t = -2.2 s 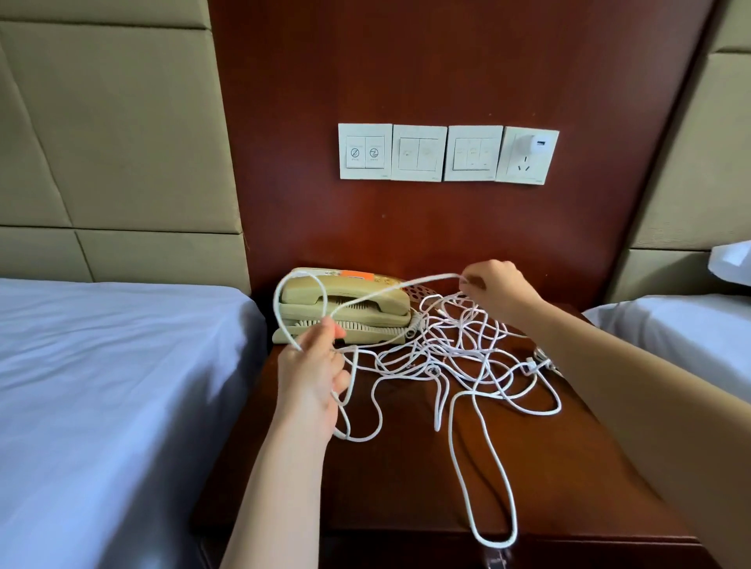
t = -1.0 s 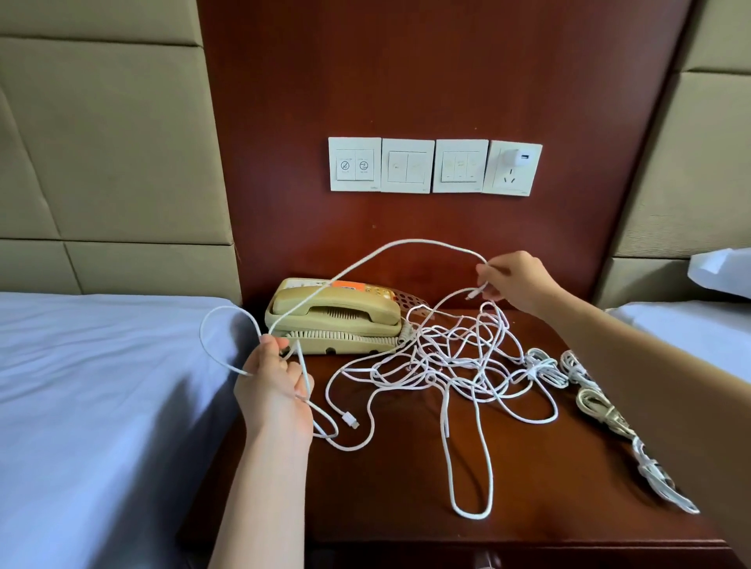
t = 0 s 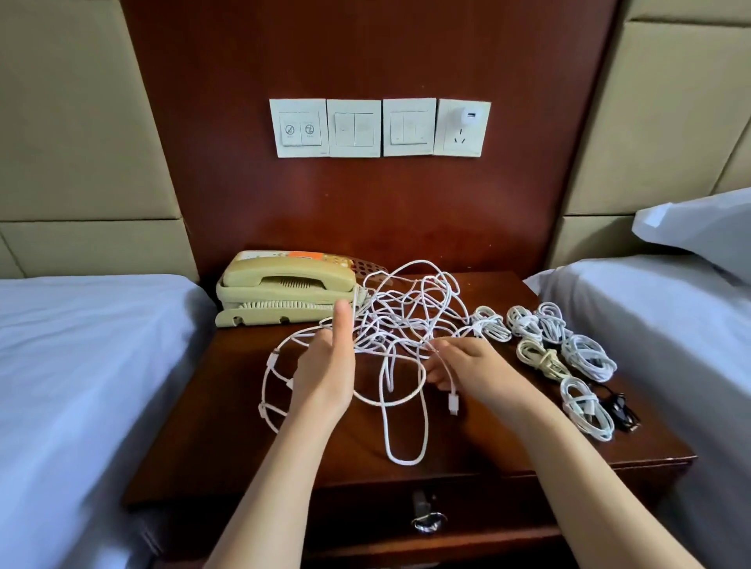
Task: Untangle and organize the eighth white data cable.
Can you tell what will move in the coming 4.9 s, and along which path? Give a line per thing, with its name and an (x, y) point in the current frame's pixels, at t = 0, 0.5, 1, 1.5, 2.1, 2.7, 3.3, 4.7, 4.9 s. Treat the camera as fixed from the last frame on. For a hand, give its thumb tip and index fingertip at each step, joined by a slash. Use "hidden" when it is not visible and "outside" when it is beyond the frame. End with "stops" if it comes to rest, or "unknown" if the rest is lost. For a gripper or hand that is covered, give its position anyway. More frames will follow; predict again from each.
white data cable: (385, 404) (465, 425) (449, 480) (433, 460) (436, 466) (426, 475) (344, 407) (382, 347) (378, 364)
left hand: (343, 294)/(350, 322) (373, 330)/(361, 376) (360, 348)/(339, 386) (310, 327)/(295, 364) (356, 328)/(344, 375) (368, 334)/(362, 381) (315, 323)/(337, 352) (356, 340)/(365, 394) (374, 332)/(380, 404)
right hand: (435, 339)/(419, 357) (466, 280)/(424, 294) (457, 314)/(458, 341) (475, 331)/(469, 346) (384, 320)/(381, 332) (397, 326)/(408, 353) (346, 411)/(360, 441) (415, 303)/(408, 315) (409, 305)/(402, 323)

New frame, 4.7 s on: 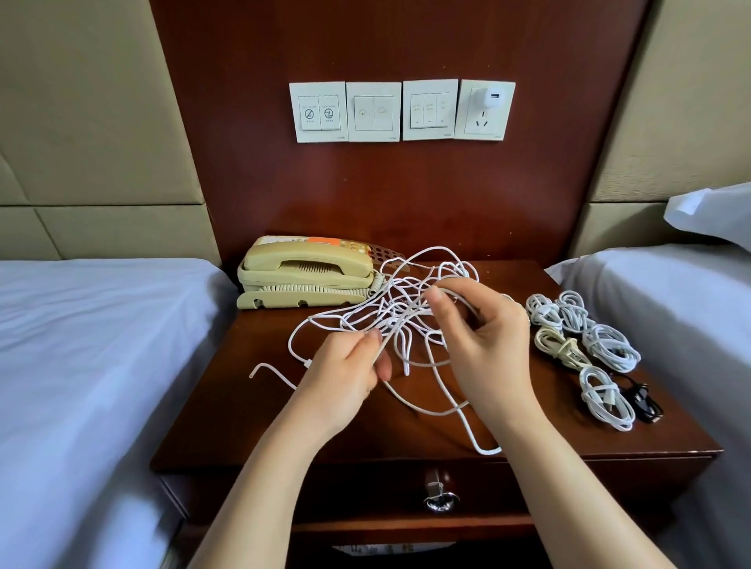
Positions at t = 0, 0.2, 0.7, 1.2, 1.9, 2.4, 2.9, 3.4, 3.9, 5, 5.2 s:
white data cable: (397, 328) (393, 345) (393, 458) (364, 407) (390, 364) (394, 349) (395, 340) (361, 364) (343, 382) (385, 378) (374, 377)
left hand: (372, 322)/(380, 374) (389, 313)/(394, 383) (339, 306)/(346, 341) (334, 311)/(355, 349) (374, 314)/(380, 378) (387, 329)/(378, 388) (393, 345)/(380, 393) (369, 326)/(374, 361) (315, 310)/(331, 331) (399, 332)/(389, 398) (399, 345)/(379, 388)
right hand: (431, 285)/(424, 297) (425, 288)/(418, 305) (360, 382)/(369, 427) (348, 380)/(366, 409) (402, 325)/(442, 350) (409, 315)/(420, 351) (399, 316)/(425, 357) (379, 356)/(394, 398) (350, 395)/(358, 413) (387, 352)/(408, 378) (395, 338)/(407, 376)

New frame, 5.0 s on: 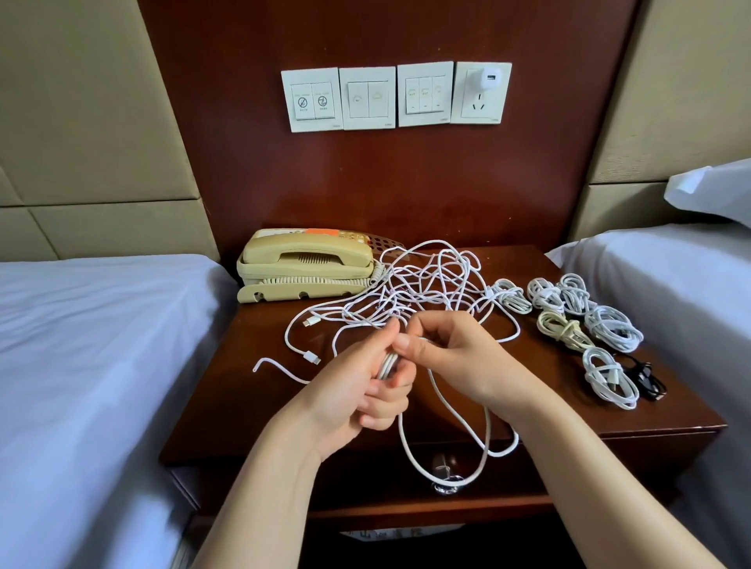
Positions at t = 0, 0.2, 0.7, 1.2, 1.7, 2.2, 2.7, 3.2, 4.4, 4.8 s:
white data cable: (390, 364) (379, 364) (368, 362) (378, 391) (355, 377) (368, 371) (397, 377) (384, 360) (381, 380) (391, 363)
left hand: (402, 318)/(395, 384) (402, 331)/(384, 374) (383, 332)/(369, 373) (363, 307)/(359, 340) (340, 305)/(355, 328) (356, 310)/(384, 352) (392, 306)/(425, 381) (394, 325)/(397, 371) (380, 315)/(406, 388) (396, 332)/(390, 385)
right hand: (390, 338)/(412, 364) (398, 324)/(411, 363) (390, 325)/(412, 366) (379, 340)/(391, 387) (365, 379)/(363, 379) (371, 342)/(376, 370) (397, 330)/(410, 352) (399, 327)/(410, 368) (379, 352)/(403, 372) (388, 333)/(407, 355)

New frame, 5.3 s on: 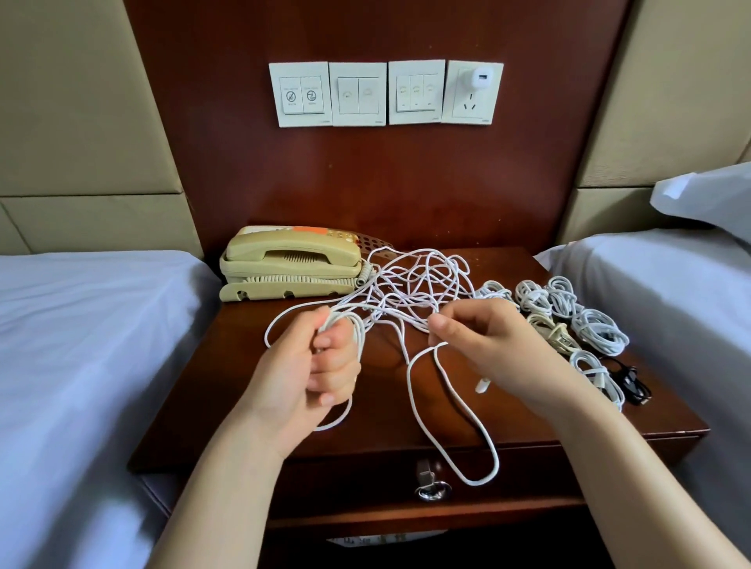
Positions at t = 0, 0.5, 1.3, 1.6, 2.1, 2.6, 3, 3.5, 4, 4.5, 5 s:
white data cable: (350, 325) (378, 341) (354, 316) (347, 332) (378, 397) (373, 346) (388, 339) (373, 356) (319, 347) (367, 395) (352, 348)
left hand: (336, 306)/(323, 348) (368, 320)/(346, 375) (346, 294)/(336, 356) (339, 313)/(329, 363) (355, 318)/(346, 366) (346, 311)/(383, 336) (352, 300)/(386, 351) (336, 300)/(346, 357) (273, 296)/(292, 348) (363, 329)/(348, 376) (336, 306)/(351, 365)
right hand: (427, 314)/(434, 350) (402, 320)/(397, 360) (375, 311)/(403, 333) (354, 339)/(373, 367) (357, 337)/(380, 372) (393, 312)/(407, 360) (409, 312)/(412, 361) (405, 307)/(401, 347) (318, 400)/(332, 416) (361, 350)/(386, 370) (360, 336)/(370, 380)

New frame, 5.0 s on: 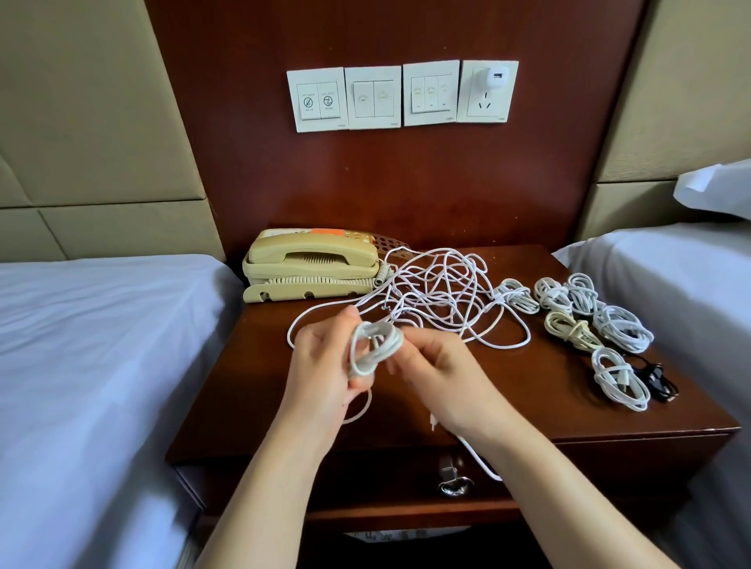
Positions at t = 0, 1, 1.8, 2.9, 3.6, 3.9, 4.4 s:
white data cable: (375, 346) (418, 380) (358, 351) (393, 353) (395, 343) (397, 340) (393, 336)
left hand: (359, 306)/(376, 362) (403, 332)/(403, 377) (314, 326)/(329, 363) (400, 327)/(414, 348) (388, 322)/(405, 347) (388, 319)/(406, 346) (388, 315)/(406, 335)
right hand: (382, 335)/(392, 377) (410, 336)/(433, 367) (358, 369)/(365, 389) (393, 352)/(392, 352) (424, 331)/(401, 323) (411, 322)/(395, 323) (421, 303)/(402, 317)

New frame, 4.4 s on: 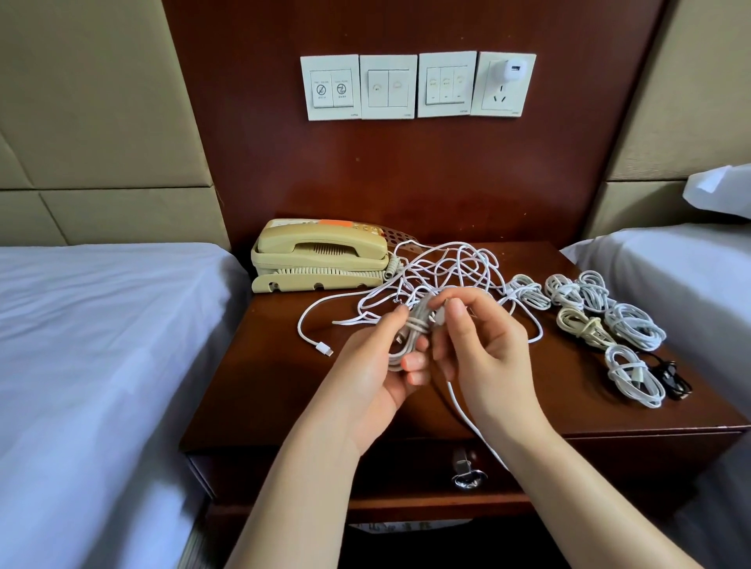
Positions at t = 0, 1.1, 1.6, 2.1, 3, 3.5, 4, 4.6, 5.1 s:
white data cable: (414, 328) (430, 344) (422, 348) (428, 347) (429, 345) (422, 337) (423, 343) (440, 334) (447, 334)
left hand: (407, 307)/(428, 327) (422, 328)/(447, 342) (414, 339)/(437, 355) (412, 327)/(438, 361) (419, 344)/(446, 366) (413, 340)/(429, 370) (420, 343)/(445, 352) (440, 327)/(464, 340) (445, 327)/(452, 358)
right hand: (445, 295)/(426, 309) (427, 319)/(445, 331) (420, 333)/(430, 343) (423, 327)/(439, 341) (436, 342)/(440, 350) (429, 369)/(439, 361) (435, 338)/(439, 349) (443, 326)/(456, 329) (453, 329)/(469, 345)

